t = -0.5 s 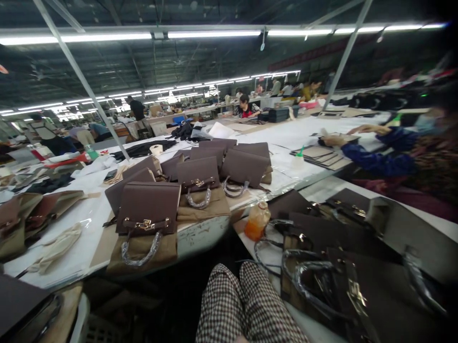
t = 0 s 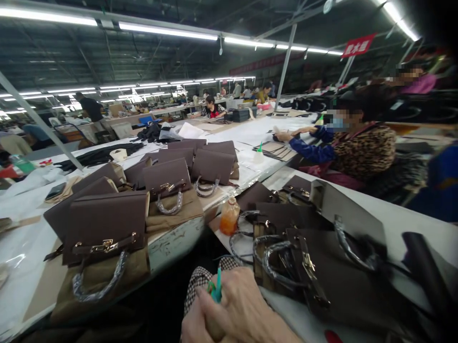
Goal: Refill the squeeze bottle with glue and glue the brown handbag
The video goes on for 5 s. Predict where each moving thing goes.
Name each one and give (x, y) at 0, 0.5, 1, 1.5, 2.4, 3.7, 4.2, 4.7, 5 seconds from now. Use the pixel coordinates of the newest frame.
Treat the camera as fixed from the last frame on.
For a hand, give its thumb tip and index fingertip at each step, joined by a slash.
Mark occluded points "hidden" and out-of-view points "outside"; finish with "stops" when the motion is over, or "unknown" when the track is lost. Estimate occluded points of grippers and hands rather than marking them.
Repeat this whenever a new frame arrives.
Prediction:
large clear plastic bottle of amber glue: (229, 216) (229, 216) (229, 216) (229, 216) (229, 216) (227, 208) (212, 230) (150, 287) (142, 289)
small translucent squeeze bottle: hidden hidden (258, 342) (262, 331) (251, 312) hidden (175, 300) outside outside
green pointed nozzle cap: (217, 289) (213, 281) (270, 291) (358, 339) hidden hidden hidden hidden hidden
right hand: (203, 288)/(223, 310) (209, 317)/(214, 284) (269, 303)/(258, 287) (357, 328)/(353, 341) (322, 308)/(315, 304) (228, 210)/(223, 203) (215, 247)/(206, 217) (157, 276)/(133, 271) (146, 283)/(123, 278)

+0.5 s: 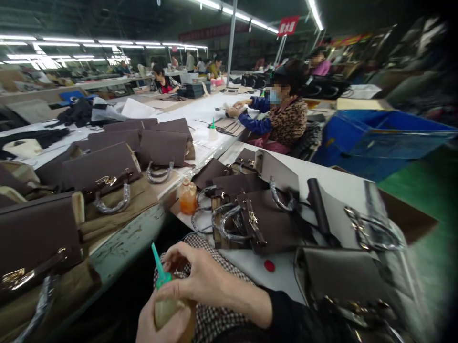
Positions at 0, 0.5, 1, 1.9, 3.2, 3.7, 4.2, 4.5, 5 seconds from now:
large clear plastic bottle of amber glue: (188, 197) (188, 197) (188, 197) (188, 197) (184, 190) (163, 218) (82, 309) (66, 319) (51, 318)
small translucent squeeze bottle: hidden (211, 302) (209, 297) (204, 281) hidden (122, 306) outside outside outside
green pointed nozzle cap: (161, 272) (217, 258) (281, 263) hidden hidden hidden hidden hidden hidden
right hand: (153, 312)/(164, 273) (214, 271)/(207, 258) (280, 257)/(279, 265) (261, 251)/(257, 249) (184, 192)/(180, 186) (166, 234)/(154, 206) (91, 293)/(43, 306) (71, 309)/(23, 323) (48, 323)/(13, 335)

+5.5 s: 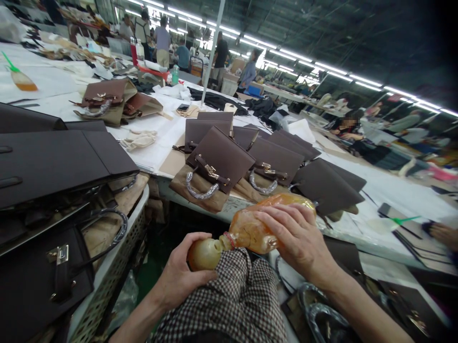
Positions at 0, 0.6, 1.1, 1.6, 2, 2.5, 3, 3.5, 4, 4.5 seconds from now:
large clear plastic bottle of amber glue: (268, 223) (267, 222) (272, 217) (276, 216) (278, 215) (278, 213) (277, 212) (277, 212) (276, 213) (273, 213)
right hand: (270, 226)/(258, 214) (272, 226)/(257, 209) (275, 225)/(263, 209) (280, 226)/(264, 213) stops

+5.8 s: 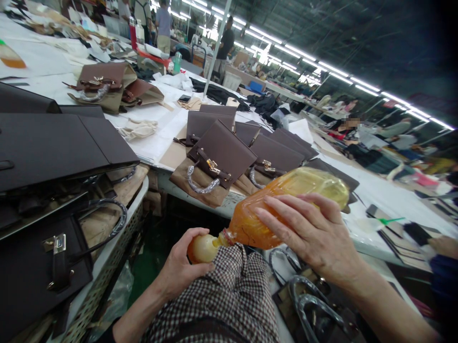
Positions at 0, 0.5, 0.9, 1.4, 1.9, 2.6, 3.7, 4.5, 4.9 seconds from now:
large clear plastic bottle of amber glue: (284, 208) (284, 208) (284, 208) (285, 208) (284, 210) (285, 210) (284, 213) (278, 222) (274, 230)
right hand: (284, 220)/(260, 210) (283, 220)/(259, 210) (284, 220)/(260, 210) (282, 221)/(259, 209) (284, 221)/(259, 211) (286, 222)/(261, 212) (283, 223)/(260, 212) (276, 227)/(264, 213) (277, 233)/(269, 215)

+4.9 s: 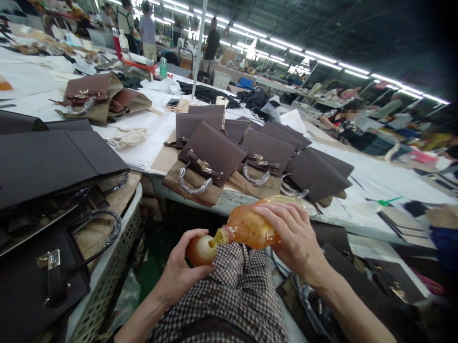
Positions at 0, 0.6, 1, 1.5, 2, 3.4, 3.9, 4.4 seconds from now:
large clear plastic bottle of amber glue: (262, 223) (255, 238) (256, 239) (262, 237) (262, 237) hidden hidden hidden
small translucent squeeze bottle: (201, 251) (208, 252) (210, 252) (210, 253) (208, 254) (175, 164) (166, 154) hidden
left hand: (213, 268)/(205, 237) (218, 269)/(211, 237) (220, 270)/(213, 238) (220, 272)/(213, 239) (217, 272)/(212, 240) (185, 169)/(169, 153) (172, 154)/(164, 146) unknown
right hand: (266, 226)/(255, 208) (265, 239)/(257, 222) (269, 241)/(259, 222) (270, 238)/(258, 221) (266, 239)/(255, 222) unknown

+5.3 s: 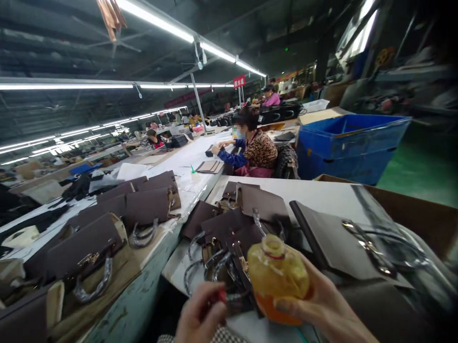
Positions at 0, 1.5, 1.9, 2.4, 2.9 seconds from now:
large clear plastic bottle of amber glue: (278, 278) outside outside outside outside
red screw cap: (219, 296) outside outside outside outside
left hand: (209, 299)/(213, 284) outside outside outside outside
right hand: (278, 299)/(272, 249) outside outside outside outside

